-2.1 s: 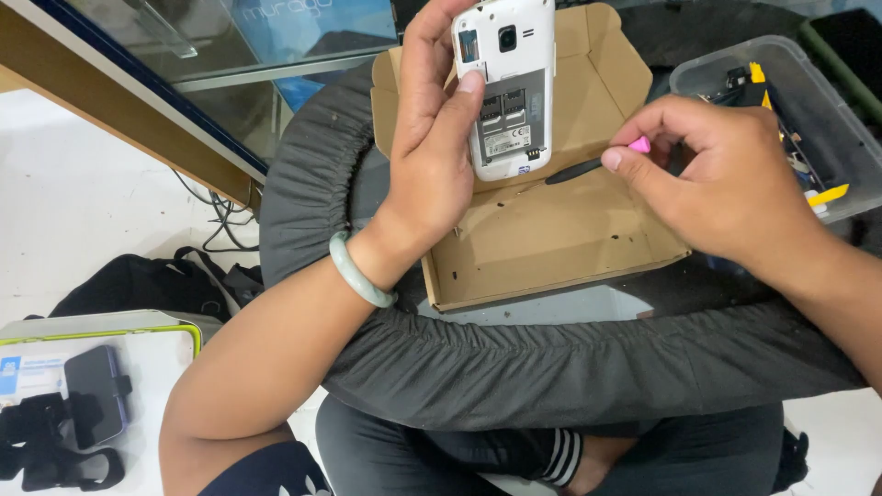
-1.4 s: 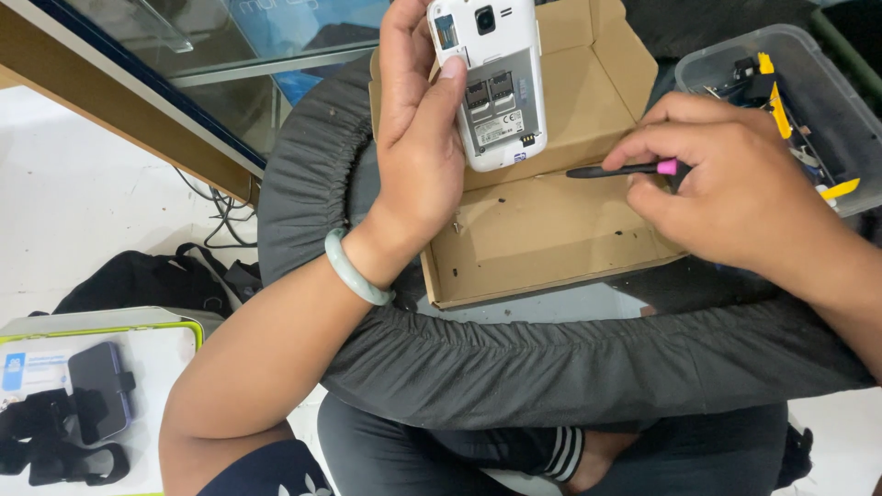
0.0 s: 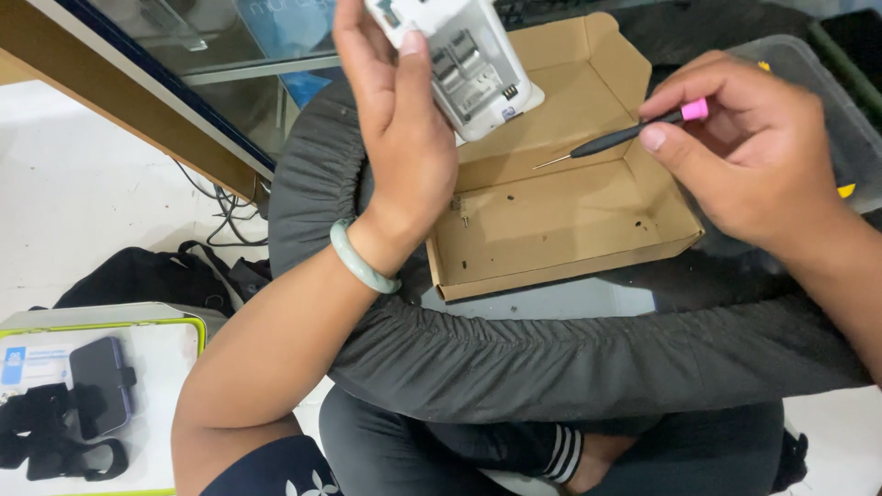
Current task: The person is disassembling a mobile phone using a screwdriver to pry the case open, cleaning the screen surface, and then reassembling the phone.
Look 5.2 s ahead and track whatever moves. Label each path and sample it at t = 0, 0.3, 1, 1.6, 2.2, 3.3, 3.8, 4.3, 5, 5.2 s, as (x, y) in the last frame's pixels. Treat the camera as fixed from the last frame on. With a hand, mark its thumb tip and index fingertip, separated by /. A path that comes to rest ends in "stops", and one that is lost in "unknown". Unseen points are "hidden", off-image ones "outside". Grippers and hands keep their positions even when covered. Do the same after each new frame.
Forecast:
white smartphone: (455, 48) (520, 70) (575, 121) (615, 93) (612, 95) (602, 134) (605, 145) (580, 167) (584, 182) (620, 134)
white phone back cover: (532, 96) (532, 96) (532, 96) (502, 110) (551, 43) (574, 126) (593, 138) (584, 171) (585, 184) (621, 135)
black screwdriver with pink cap: (616, 138) (678, 116) (634, 156) (667, 136) (657, 147) hidden (607, 192) (609, 196) (628, 203) (656, 171)
left hand: (406, 38)/outside (481, 58)/outside (537, 92)/(559, 20) (505, 136)/(490, 65) (561, 98)/outside (623, 193)/(536, 67) (625, 203)/(557, 67) (601, 168)/(590, 134) (593, 141)/(601, 126) (595, 158)/(595, 112)
right hand: (647, 127)/(651, 110) (725, 87)/(730, 78) (595, 165)/(585, 151) (635, 130)/(619, 151) (621, 153)/(598, 108) (591, 191)/(589, 165) (575, 209)/(584, 182) (582, 209)/(576, 188) (583, 205)/(569, 201) (600, 171)/(590, 194)

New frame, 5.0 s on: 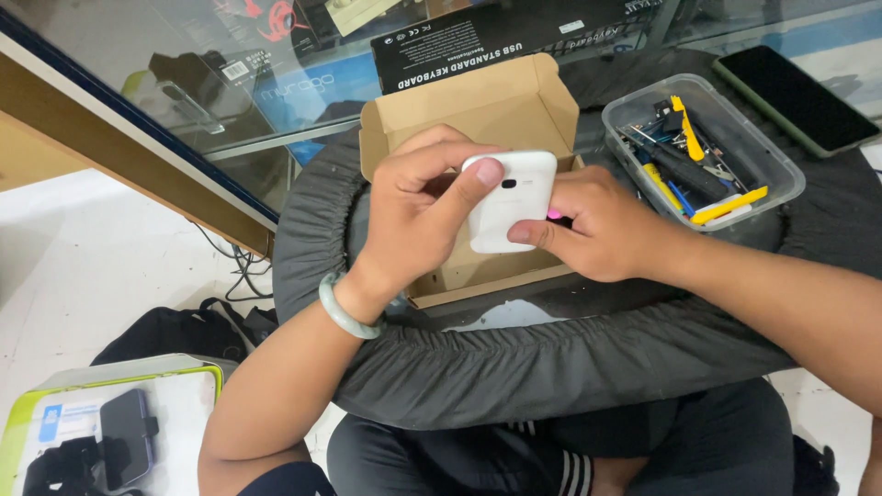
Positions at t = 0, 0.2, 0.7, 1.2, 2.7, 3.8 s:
white smartphone: (510, 201) (532, 162) (520, 121) (526, 118) (505, 197) (486, 211)
white phone back cover: (510, 203) (532, 162) (520, 121) (526, 118) (504, 205) (486, 214)
black screwdriver with pink cap: (557, 216) (571, 188) (574, 189) hidden (604, 233) hidden
left hand: (497, 167)/(504, 156) (506, 180)/(505, 146) (506, 163)/(506, 157) (520, 164)/(523, 151) (484, 214)/(482, 170) (514, 239)/(508, 209)
right hand: (519, 221)/(511, 220) (525, 192)/(526, 212) (533, 185)/(544, 233) (541, 165)/(564, 220) (535, 217)/(559, 230) (537, 238)/(519, 222)

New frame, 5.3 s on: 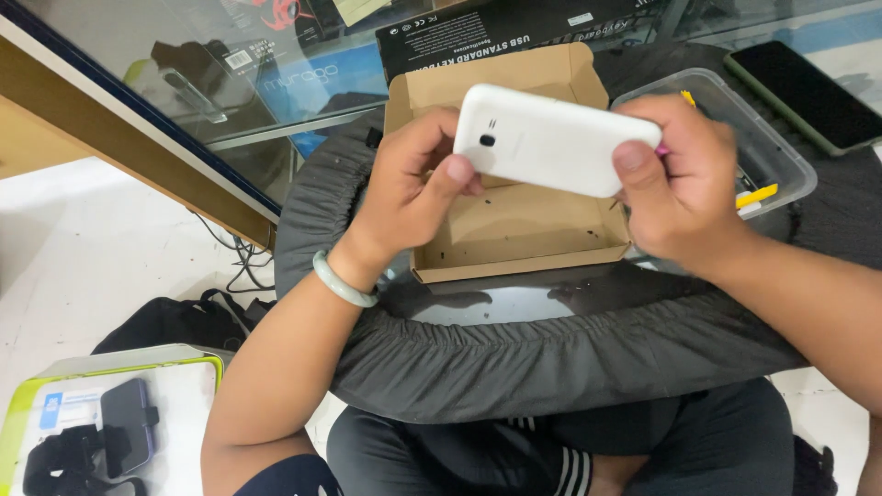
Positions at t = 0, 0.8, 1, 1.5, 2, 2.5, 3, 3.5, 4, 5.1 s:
white smartphone: (555, 141) (542, 126) (539, 123) (530, 129) (543, 116) (543, 106) (544, 114) (541, 121) (504, 153) (533, 146)
white phone back cover: (555, 141) (542, 126) (539, 123) (530, 129) (543, 116) (543, 106) (544, 114) (541, 121) (504, 153) (533, 143)
black screwdriver with pink cap: (661, 152) (637, 166) (633, 159) (625, 161) (629, 172) (628, 176) (623, 170) (624, 156) (628, 158) (645, 175)
left hand: (463, 159)/(481, 152) (465, 128)/(478, 142) (479, 135)/(479, 139) (466, 133)/(473, 146) (446, 127)/(476, 141) (482, 157)/(489, 118) (474, 146)/(484, 144) (473, 143)/(475, 168) (432, 113)/(446, 160) (503, 157)/(496, 95)
right hand: (627, 148)/(615, 130) (597, 154)/(570, 128) (595, 146)/(566, 120) (587, 153)/(557, 123) (602, 135)/(572, 113) (613, 122)/(605, 54) (594, 144)/(612, 78) (585, 144)/(605, 96) (588, 140)/(558, 106) (580, 151)/(571, 134)

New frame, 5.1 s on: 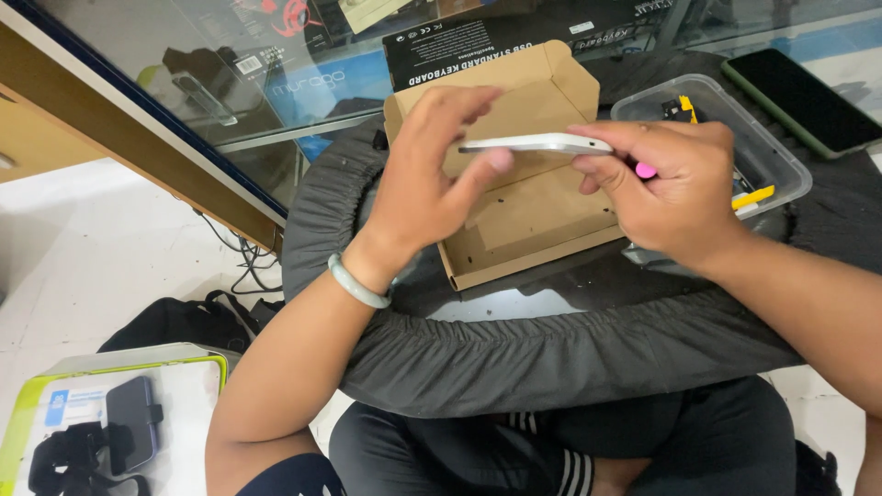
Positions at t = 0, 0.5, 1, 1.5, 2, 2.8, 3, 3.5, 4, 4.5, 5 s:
white smartphone: (535, 143) (540, 157) (535, 167) (535, 159) (538, 164) (549, 200) (557, 214) (533, 166) (530, 153) (552, 175) (560, 168)
white phone back cover: (535, 141) (540, 152) (535, 163) (535, 152) (538, 159) (551, 197) (559, 209) (532, 162) (529, 140) hidden hidden
black screwdriver with pink cap: (642, 171) (629, 181) (626, 194) (628, 185) hidden hidden hidden hidden hidden (655, 173) (666, 164)
left hand: (506, 153)/(499, 94) (499, 155)/(516, 132) (510, 165)/(527, 134) (484, 154)/(519, 153) (494, 166)/(528, 166) (536, 229)/(543, 202) (541, 256)/(548, 227) (507, 178)/(495, 161) (486, 178)/(452, 168) (484, 196)/(477, 200) (487, 191)/(487, 208)
right hand: (580, 149)/(571, 132) (565, 176)/(565, 148) (560, 179)/(558, 156) (555, 181)/(559, 148) (573, 162)/(553, 152) (560, 191)/(534, 167) (565, 186)/(542, 157) (580, 155)/(564, 149) (580, 147)/(583, 117) (621, 155)/(604, 115) (632, 143)/(625, 100)

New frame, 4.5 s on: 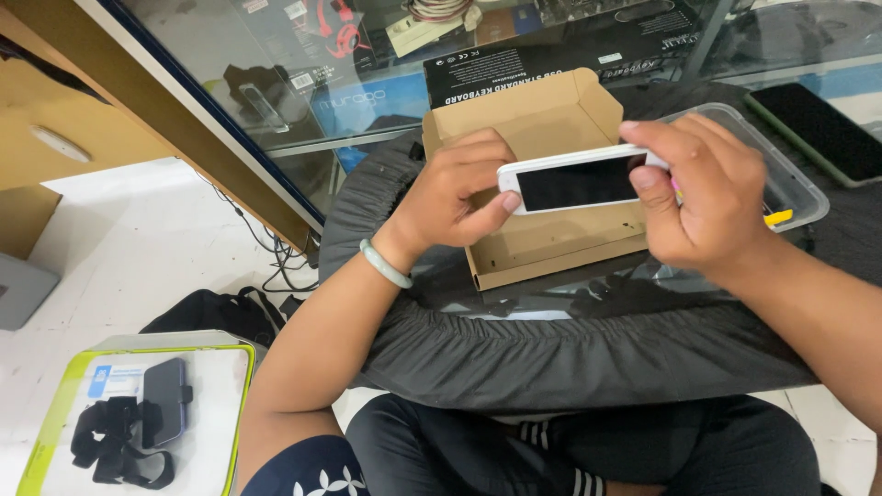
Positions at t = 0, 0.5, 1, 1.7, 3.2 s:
white smartphone: (579, 180) (587, 174) (585, 172) (580, 161) (580, 166)
left hand: (516, 193)/(508, 200) (519, 189)/(517, 208) (520, 182)/(509, 200) (501, 160)/(491, 183) (498, 157)/(486, 200)
right hand: (644, 165)/(630, 129) (655, 155)/(650, 117) (652, 154)/(649, 115) (635, 155)/(645, 117) (639, 159)/(641, 123)

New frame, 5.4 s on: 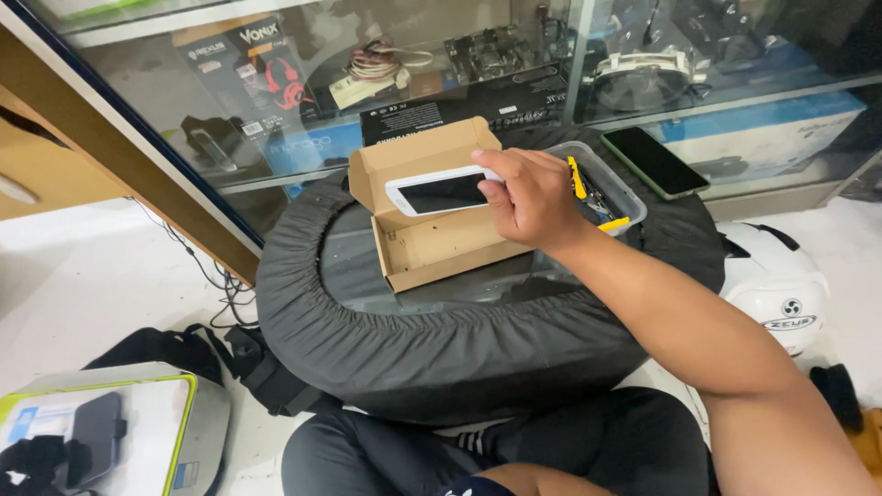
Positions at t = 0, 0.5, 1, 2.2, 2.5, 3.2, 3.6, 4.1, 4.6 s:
white smartphone: (444, 192) (440, 206) (444, 196) (451, 146) (455, 165) (446, 188) (450, 177) (442, 184) (442, 190)
right hand: (486, 188)/(479, 159) (474, 202)/(459, 170) (480, 179)/(472, 160) (469, 164)/(474, 160) (476, 160)/(479, 174) (473, 172)/(471, 176) (458, 183)/(466, 194) (451, 195)/(451, 191) (447, 196)/(448, 196)

